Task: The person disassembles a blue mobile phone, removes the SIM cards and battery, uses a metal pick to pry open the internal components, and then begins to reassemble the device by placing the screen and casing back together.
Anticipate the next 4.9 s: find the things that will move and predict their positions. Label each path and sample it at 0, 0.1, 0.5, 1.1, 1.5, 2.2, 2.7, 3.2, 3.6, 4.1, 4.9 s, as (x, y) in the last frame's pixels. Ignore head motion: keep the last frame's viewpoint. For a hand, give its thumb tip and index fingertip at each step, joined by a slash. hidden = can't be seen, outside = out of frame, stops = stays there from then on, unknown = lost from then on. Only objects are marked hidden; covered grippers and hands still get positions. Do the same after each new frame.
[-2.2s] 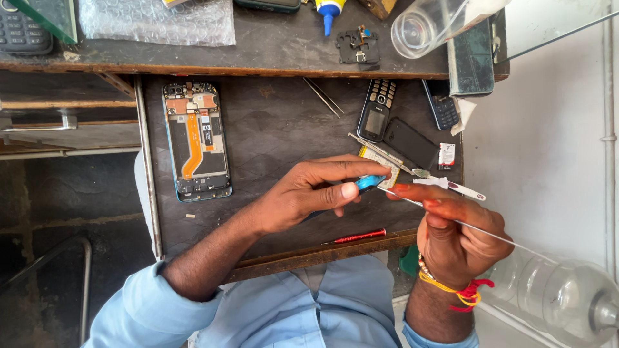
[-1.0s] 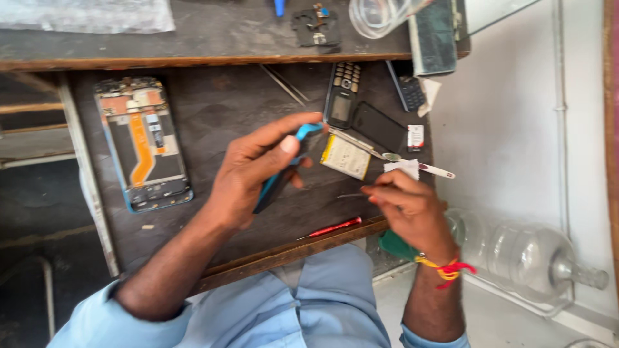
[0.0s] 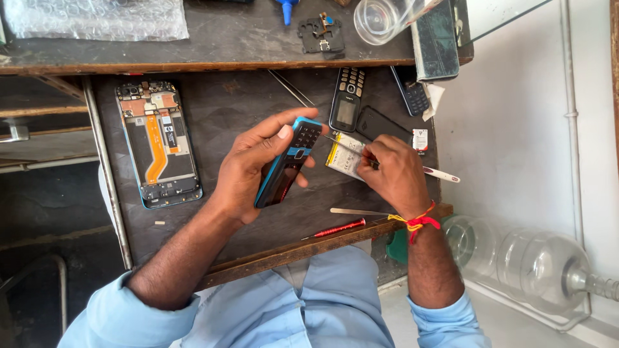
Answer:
blue keypad phone body: (287, 163) (286, 161) (298, 182) (298, 189) (312, 176) (310, 162) (306, 175) (303, 179) (302, 178) (303, 171) (293, 172)
long double-ended metal pick: (362, 153) (385, 161) (455, 188) (401, 191) (390, 190) (346, 206) (393, 164) (378, 181) (344, 220) (357, 218) (292, 220)
black phone front cover: (290, 166) (289, 164) hidden hidden hidden hidden (301, 184) (302, 184) (301, 183) (302, 177) (291, 181)
rubber phone keypad: (305, 139) (303, 137) hidden hidden hidden hidden hidden (321, 160) (314, 159) (314, 155) (293, 155)
left hand: (288, 128)/(313, 111) (286, 126)/(310, 109) (309, 160)/(338, 146) (313, 171)/(342, 152) (317, 176)/(343, 146) (311, 162)/(336, 142) (303, 157)/(334, 136) (298, 154)/(333, 136) (294, 152)/(329, 130) (296, 150)/(324, 124) (271, 131)/(322, 135)
right hand: (364, 163)/(369, 158) (377, 166)/(379, 156) (429, 192)/(442, 176) (393, 175)/(412, 169) (384, 168)/(409, 162) (361, 178)/(372, 180) (399, 163)/(418, 152) (380, 172)/(405, 164) (348, 181)/(363, 180) (348, 171)/(366, 172) (306, 177)/(312, 179)

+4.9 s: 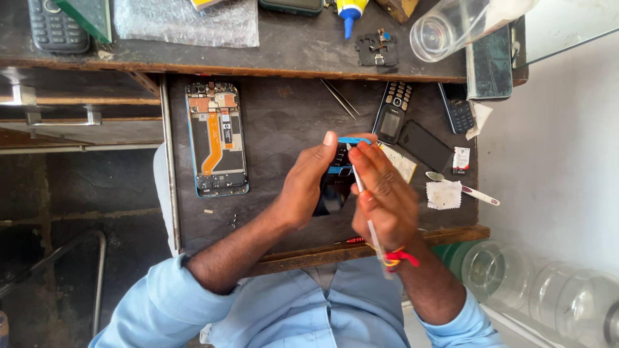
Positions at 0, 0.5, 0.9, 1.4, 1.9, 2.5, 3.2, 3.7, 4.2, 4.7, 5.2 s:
blue keypad phone body: (339, 175) (330, 181) (333, 184) (332, 186) (329, 187) (333, 189) (331, 183) (332, 186) (331, 180) (327, 183) (320, 177)
long double-ended metal pick: (368, 213) (451, 180) (446, 198) (451, 191) (455, 161) (459, 160) (442, 198) (427, 196) (381, 218) (412, 190) (401, 179)
black phone front cover: (337, 184) (329, 188) (331, 193) (330, 193) (327, 195) (330, 195) (330, 191) (330, 192) (329, 189) (324, 190) (322, 184)
rubber phone keypad: (341, 159) (333, 169) (335, 178) (334, 180) (331, 181) (334, 181) (334, 176) (335, 178) (332, 169) (329, 173) (317, 165)
left hand: (326, 134)/(370, 143) (314, 141)/(358, 153) (320, 148)/(361, 166) (319, 150)/(361, 171) (320, 149)/(358, 172) (328, 152)/(361, 178) (323, 145)/(357, 167) (325, 147)/(359, 171) (332, 154)/(338, 148) (319, 143)/(350, 166) (298, 137)/(339, 151)
right hand: (357, 180)/(365, 183) (410, 170)/(431, 168) (401, 182)/(424, 177) (408, 176)/(429, 171) (402, 165)/(423, 161) (403, 165)/(424, 156) (402, 185)/(425, 176) (380, 178)/(397, 172) (352, 179)/(364, 181) (371, 177)/(383, 167) (391, 185)/(387, 179)

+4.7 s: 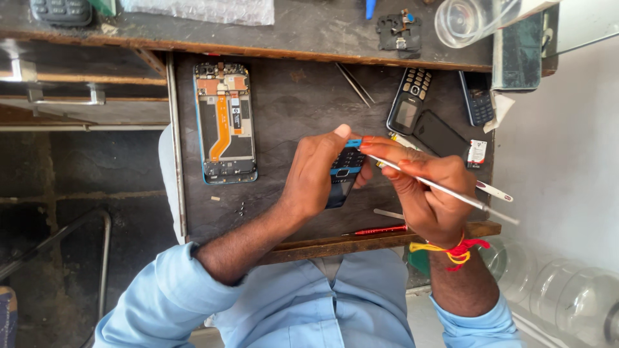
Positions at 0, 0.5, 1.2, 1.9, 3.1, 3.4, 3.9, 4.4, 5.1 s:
blue keypad phone body: (344, 172) (338, 166) (386, 167) (322, 271) (334, 285) (334, 284) (325, 268) (326, 273) (326, 287)
long double-ended metal pick: (440, 188) (424, 173) (457, 195) (409, 208) (373, 253) (368, 267) (380, 310) (407, 246) (392, 237)
black phone front cover: (341, 180) (340, 173) (390, 172) (329, 269) hidden hidden hidden hidden hidden
rubber phone keypad: (347, 161) (336, 152) (368, 162) (309, 285) (327, 300) (326, 299) hidden hidden hidden
left hand: (339, 129)/(370, 156) (317, 121)/(360, 139) (358, 135)/(401, 154) (328, 253)/(354, 224) (351, 281)/(360, 277) (347, 265)/(363, 248) (336, 250)/(349, 228) (336, 242)/(357, 232) (342, 255)/(360, 245)
right hand: (395, 170)/(410, 160) (412, 178)/(408, 172) (398, 189)/(409, 163) (394, 220)/(394, 222) (348, 279)/(348, 265) (349, 288)/(346, 270) (338, 294)/(352, 285) (369, 259)/(373, 241) (360, 259)/(361, 244)

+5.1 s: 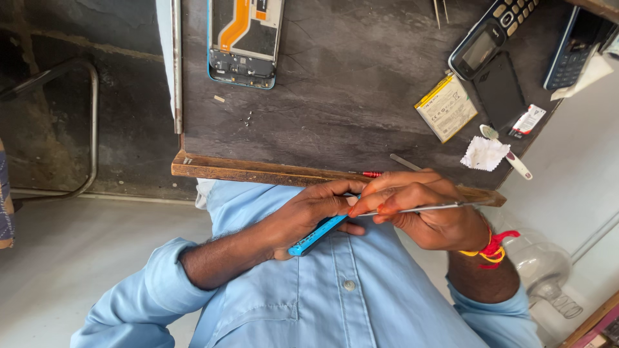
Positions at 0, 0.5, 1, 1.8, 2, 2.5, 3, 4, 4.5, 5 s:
blue keypad phone body: (324, 228) (328, 225) (327, 210) (326, 228) (326, 226) (320, 221) (320, 213) (328, 201) (336, 208) (342, 205)
long double-ended metal pick: (426, 208) (411, 242) (389, 259) (464, 220) (460, 213) (428, 216) (454, 231) (437, 170) (464, 209) (453, 185)
black phone front cover: hidden hidden hidden hidden hidden hidden hidden (329, 201) (334, 215) hidden
left hand: (352, 201)/(374, 192) (353, 199)/(370, 188) (344, 174)/(367, 170) (347, 236)/(374, 188) (346, 235)/(372, 189) (343, 223)/(362, 184) (336, 216)/(359, 169) (303, 189)/(360, 161) (316, 200)/(379, 185) (322, 197)/(379, 194)
right hand: (375, 218)/(385, 206) (366, 227)/(380, 220) (358, 217)/(375, 221) (404, 214)/(416, 205) (402, 209)/(414, 199) (380, 205)/(394, 201) (407, 222)/(424, 213) (420, 180)/(396, 183) (390, 217)/(392, 198) (385, 203)/(384, 187)

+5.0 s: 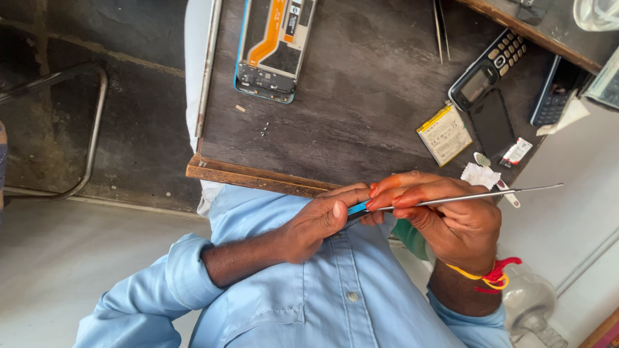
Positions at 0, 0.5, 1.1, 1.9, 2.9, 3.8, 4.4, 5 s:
blue keypad phone body: (354, 213) (360, 212) (362, 211) (345, 207) (339, 207) (342, 176) (330, 162) (332, 158)
long double-ended metal pick: (462, 198) (468, 195) (434, 191) (498, 196) (444, 206) (396, 169) (450, 146) (434, 149)
black phone front cover: hidden hidden hidden (344, 210) (338, 211) (349, 171) (394, 151) (390, 142)
rubber phone keypad: hidden hidden hidden (347, 225) (343, 227) (350, 205) (351, 185) (352, 178)
left hand: (338, 203)/(387, 205) (344, 207)/(391, 201) (351, 208)/(383, 214) (333, 191)/(378, 188) (335, 195)/(368, 189) (324, 146)/(353, 133) (290, 110)/(350, 118) (360, 168)/(349, 111)
right hand: (398, 212)/(397, 197) (405, 208)/(403, 192) (394, 205)/(394, 200) (438, 198)/(441, 183) (398, 201)/(404, 192) (352, 190)/(365, 145) (399, 153)/(395, 144) (393, 143)/(403, 128)

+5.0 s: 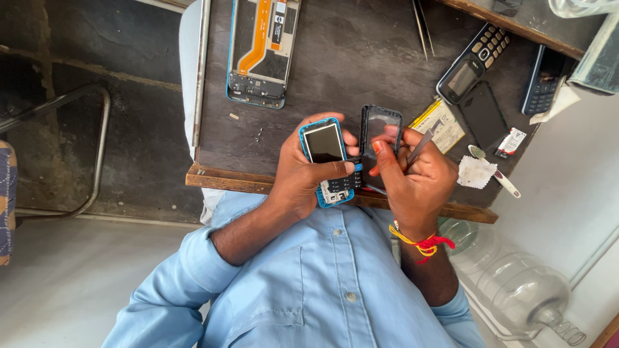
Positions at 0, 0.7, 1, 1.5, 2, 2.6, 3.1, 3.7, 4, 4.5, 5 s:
blue keypad phone body: (327, 162) (318, 160) (316, 152) (331, 156) (335, 144) (356, 152) (355, 167) stops
long double-ended metal pick: (420, 147) (408, 70) (435, 105) (370, 165) (424, 122) (403, 119) (402, 120) (437, 132) (449, 132) (445, 134) (430, 132)
black phone front cover: (381, 145) (378, 93) (400, 93) (370, 102) (370, 102) (370, 102) (373, 105) (376, 107) (383, 110) (393, 114) (384, 109)
rubber phone keypad: (345, 179) (343, 166) (344, 158) (354, 158) (383, 135) (368, 131) (369, 133) (383, 138) (390, 139) (399, 143) (388, 141)
left hand: (352, 169)/(340, 117) (334, 154)/(324, 115) (333, 147)/(318, 106) (339, 139)/(328, 110) (344, 133)/(327, 94) (358, 125)/(359, 88) (375, 85)/(379, 62) (379, 94)/(377, 57) (384, 97)/(384, 83) (392, 142)/(394, 75) (384, 139)/(372, 67)
right hand: (381, 143)/(390, 129) (381, 84)/(391, 67) (415, 105)/(432, 86) (344, 172)/(367, 144) (391, 136)/(397, 121) (380, 128)/(389, 119) (382, 129)/(392, 122) (398, 143)/(405, 137) (407, 136)/(413, 132) (410, 137)/(419, 133) (402, 141)/(404, 135)

